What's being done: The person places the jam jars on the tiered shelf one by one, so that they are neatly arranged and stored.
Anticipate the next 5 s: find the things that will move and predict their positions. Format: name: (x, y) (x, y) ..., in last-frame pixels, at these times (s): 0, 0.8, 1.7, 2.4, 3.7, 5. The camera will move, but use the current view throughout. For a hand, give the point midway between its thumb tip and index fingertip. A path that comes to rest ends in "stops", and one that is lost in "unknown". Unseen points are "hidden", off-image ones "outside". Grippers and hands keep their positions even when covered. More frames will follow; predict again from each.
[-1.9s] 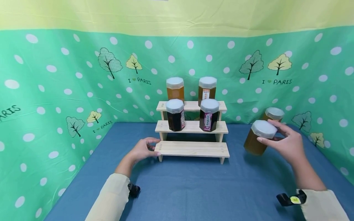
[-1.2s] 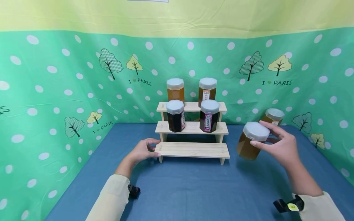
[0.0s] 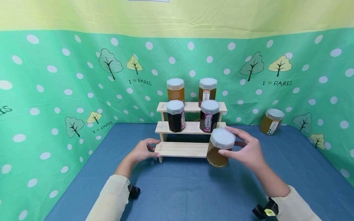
brown jam jar with pale lid: (220, 147) (199, 146) (180, 143) (176, 139) stops
right hand: (222, 139) (198, 138) (178, 135) (174, 133) (198, 135) (236, 130)

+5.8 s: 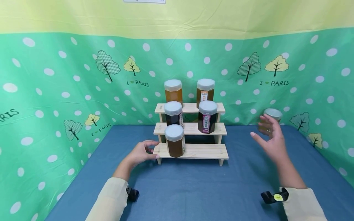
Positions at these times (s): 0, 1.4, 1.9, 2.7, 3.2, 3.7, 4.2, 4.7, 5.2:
right hand: (258, 124) (276, 120) (275, 118) (274, 117) (274, 114) (276, 116) (278, 117) (278, 118) (278, 120)

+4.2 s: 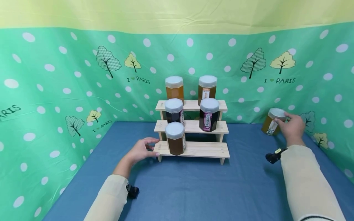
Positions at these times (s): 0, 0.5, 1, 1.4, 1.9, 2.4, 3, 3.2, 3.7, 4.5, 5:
amber jam jar with floral label: (274, 122) (274, 122) (274, 123) (274, 125) (274, 125) (273, 128) (269, 131) (267, 132) (264, 131) (257, 136) (250, 138)
right hand: (282, 116) (283, 117) (282, 119) (282, 120) (281, 118) (280, 121) (275, 124) (273, 125) (270, 124) (262, 128) (256, 130)

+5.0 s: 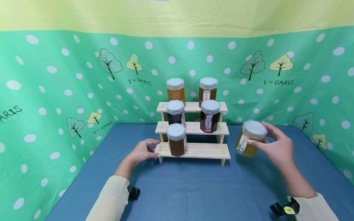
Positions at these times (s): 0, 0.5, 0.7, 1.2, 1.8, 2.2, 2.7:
amber jam jar with floral label: (251, 139) (242, 141) (237, 141) (224, 144) (214, 144) (213, 140) (213, 140)
right hand: (256, 130) (246, 133) (241, 134) (226, 137) (215, 137) stops

